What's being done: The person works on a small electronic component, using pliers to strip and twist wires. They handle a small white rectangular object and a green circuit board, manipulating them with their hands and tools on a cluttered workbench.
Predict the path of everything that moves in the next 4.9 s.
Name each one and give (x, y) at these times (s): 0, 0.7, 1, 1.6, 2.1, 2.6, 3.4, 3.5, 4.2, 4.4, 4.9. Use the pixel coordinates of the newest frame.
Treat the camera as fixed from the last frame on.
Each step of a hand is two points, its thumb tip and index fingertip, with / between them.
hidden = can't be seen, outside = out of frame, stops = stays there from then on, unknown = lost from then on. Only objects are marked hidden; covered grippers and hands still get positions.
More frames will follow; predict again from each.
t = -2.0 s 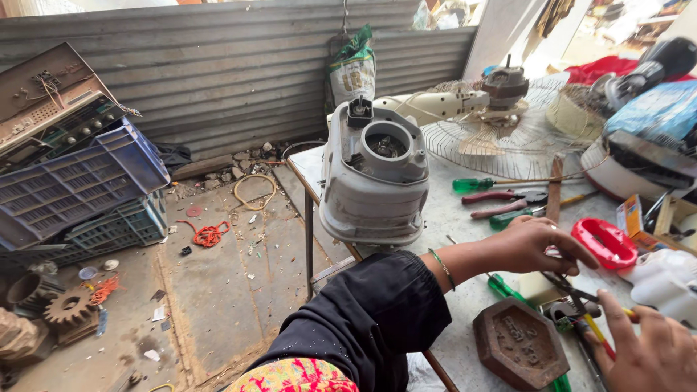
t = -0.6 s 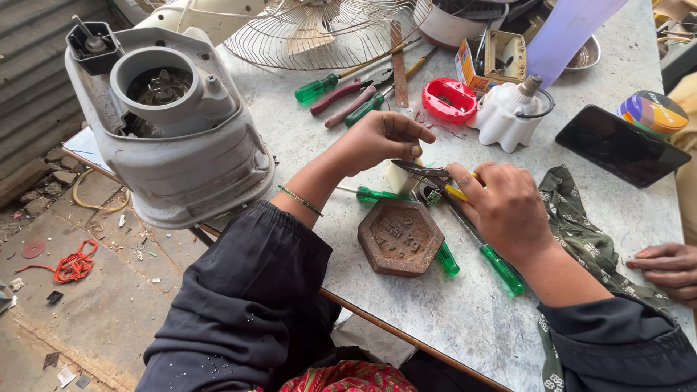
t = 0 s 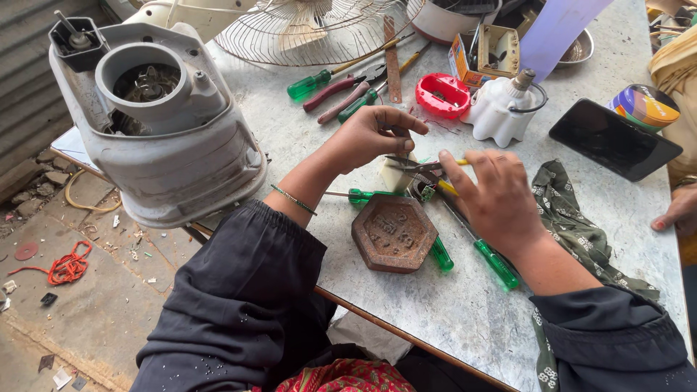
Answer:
pliers with yellow and red handles: (433, 172) (486, 168) (494, 158) stops
black smartphone: (613, 139) (613, 139) (595, 126) (596, 133) (600, 127) (596, 128) stops
left hand: (412, 148)/(424, 130) (407, 139)/(424, 127) (393, 133)/(411, 123) (393, 135)/(404, 121) (393, 131)/(399, 117) (395, 145)/(396, 130) (387, 146)/(388, 139) (385, 149)/(388, 140) (387, 142)/(384, 138) (388, 138)/(388, 136) (389, 139)/(391, 136)
right hand: (454, 192)/(442, 156) (475, 182)/(502, 158) (583, 149)/(605, 122) (633, 155)/(665, 139) (630, 148)/(653, 135) (636, 133)/(662, 125) (620, 124)/(653, 126) (624, 124)/(653, 127) (600, 136)/(649, 131) (621, 130)/(665, 129) (604, 134)/(657, 127)

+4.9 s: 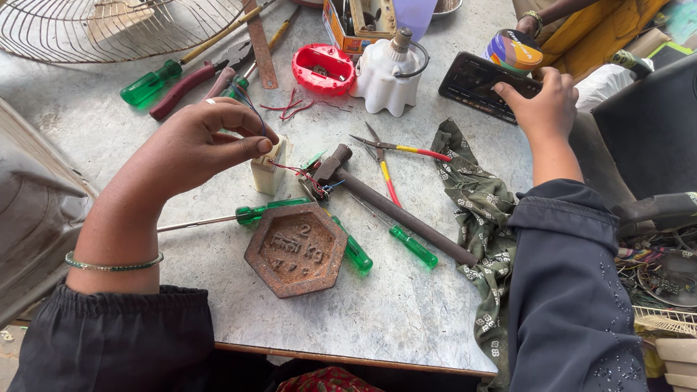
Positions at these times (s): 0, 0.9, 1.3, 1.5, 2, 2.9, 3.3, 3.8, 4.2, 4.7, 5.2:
small white rectangular battery: (269, 167) (269, 167) (269, 167) (269, 167) (309, 151) (217, 143) (235, 155) (238, 169) (222, 163) (234, 162) (238, 128)
small green circuit board with wires: (314, 186) (314, 186) (337, 193) (333, 192) (322, 185) (303, 172) (313, 172) (333, 178) (328, 188) (345, 205) (315, 181)
left hand: (267, 145)/(270, 140) (297, 157)/(306, 141) (313, 185)/(308, 105) (325, 212)/(315, 121) (316, 166)/(311, 125) (277, 130)/(261, 90) (315, 156)/(293, 105) (330, 163)/(321, 115) (331, 163)/(323, 121) (335, 170)/(332, 127) (319, 142)/(278, 99)
right hand: (497, 89)/(540, 75) (318, 161)/(317, 117) (320, 157)/(304, 146) (320, 156)/(307, 153) (309, 186)/(301, 184) (332, 168)/(319, 165) (318, 184)/(328, 160) (335, 166)/(338, 154) (359, 178)/(354, 150) (381, 160)/(369, 144) (393, 186)/(428, 151)

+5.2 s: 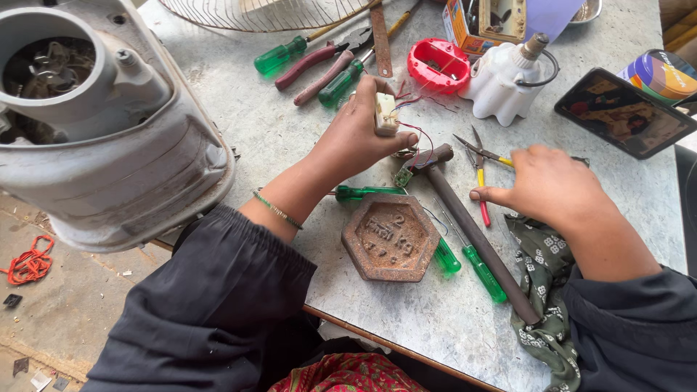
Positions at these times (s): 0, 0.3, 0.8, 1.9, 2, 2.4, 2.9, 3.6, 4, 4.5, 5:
pliers with yellow and red handles: (487, 162) (489, 170) (494, 179) (428, 158) (425, 160) (423, 163) (423, 175) (418, 173) (415, 175) (409, 174) (407, 164)
small white rectangular battery: (386, 114) (380, 118) (365, 163) stops
small green circuit board with wires: (403, 176) (405, 176) (397, 150) (418, 153) (417, 160) (417, 164) (423, 167) (411, 164) (419, 169) stops
left hand: (418, 139)/(386, 90) (407, 147)/(382, 99) (403, 129)/(397, 116) (415, 122)/(430, 107) (419, 127)/(433, 114) (419, 131)/(431, 120) (420, 145)/(433, 134) (412, 133)/(431, 118) (414, 143)/(432, 128) (414, 143)/(433, 131) (408, 136)/(427, 125)
right hand: (478, 197)/(523, 167) (484, 194)/(511, 171) (506, 219)/(524, 180) (436, 183)/(443, 131) (432, 185)/(440, 138) (430, 188)/(436, 143) (417, 193)/(427, 146) (420, 201)/(428, 143) (411, 196)/(416, 158) (401, 193)/(410, 154) (404, 192)/(414, 155)

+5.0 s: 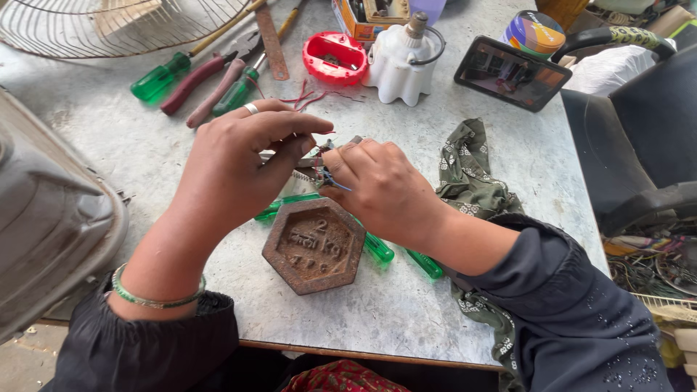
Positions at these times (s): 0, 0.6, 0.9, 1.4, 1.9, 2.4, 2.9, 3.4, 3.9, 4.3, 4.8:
pliers with yellow and red handles: (321, 169) (326, 176) (326, 174) (311, 168) (307, 161) (312, 169) (310, 163) (301, 167) (315, 166) (310, 165) (315, 169)
small green circuit board with wires: (325, 174) (314, 168) (318, 164) (307, 150) (300, 141) (302, 148) (303, 142) (308, 144) (291, 130) (279, 131) (307, 148)
left hand: (307, 142)/(324, 128) (301, 130)/(314, 113) (303, 128)/(319, 112) (280, 115)/(290, 99) (276, 108)/(288, 94) (289, 117)/(298, 101) (277, 110)/(288, 94) (283, 119)/(295, 109) (269, 96)/(276, 82) (264, 95)/(274, 82) (291, 113)/(300, 101)
right hand: (327, 197)/(327, 158) (329, 212)/(328, 157) (330, 209)/(325, 153) (329, 204)/(326, 142) (324, 190)/(321, 142) (322, 201)/(317, 139) (319, 192)/(313, 150) (318, 199)/(316, 149) (331, 195)/(324, 137) (325, 197)/(315, 144) (323, 195)/(323, 153)

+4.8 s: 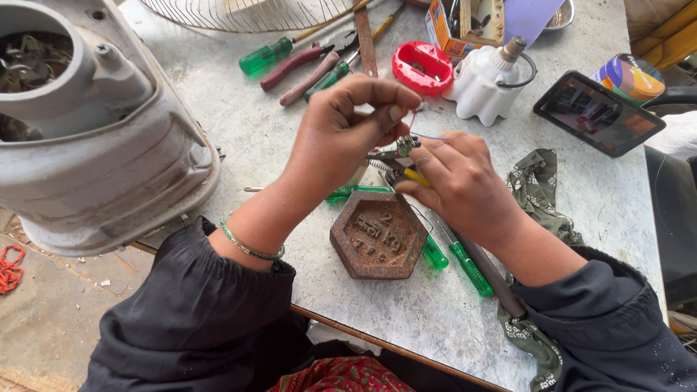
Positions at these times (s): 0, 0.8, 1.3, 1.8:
pliers with yellow and red handles: (401, 166) (383, 157) (466, 123) (469, 166)
small green circuit board with wires: (406, 144) (383, 107) (333, 95) (391, 131)
left hand: (400, 109)/(411, 100) (362, 73)/(368, 64) (340, 57)/(340, 43) (380, 104)/(393, 93)
right hand: (402, 192)/(413, 152) (394, 189)/(404, 132) (460, 154)/(489, 107) (432, 171)/(440, 106)

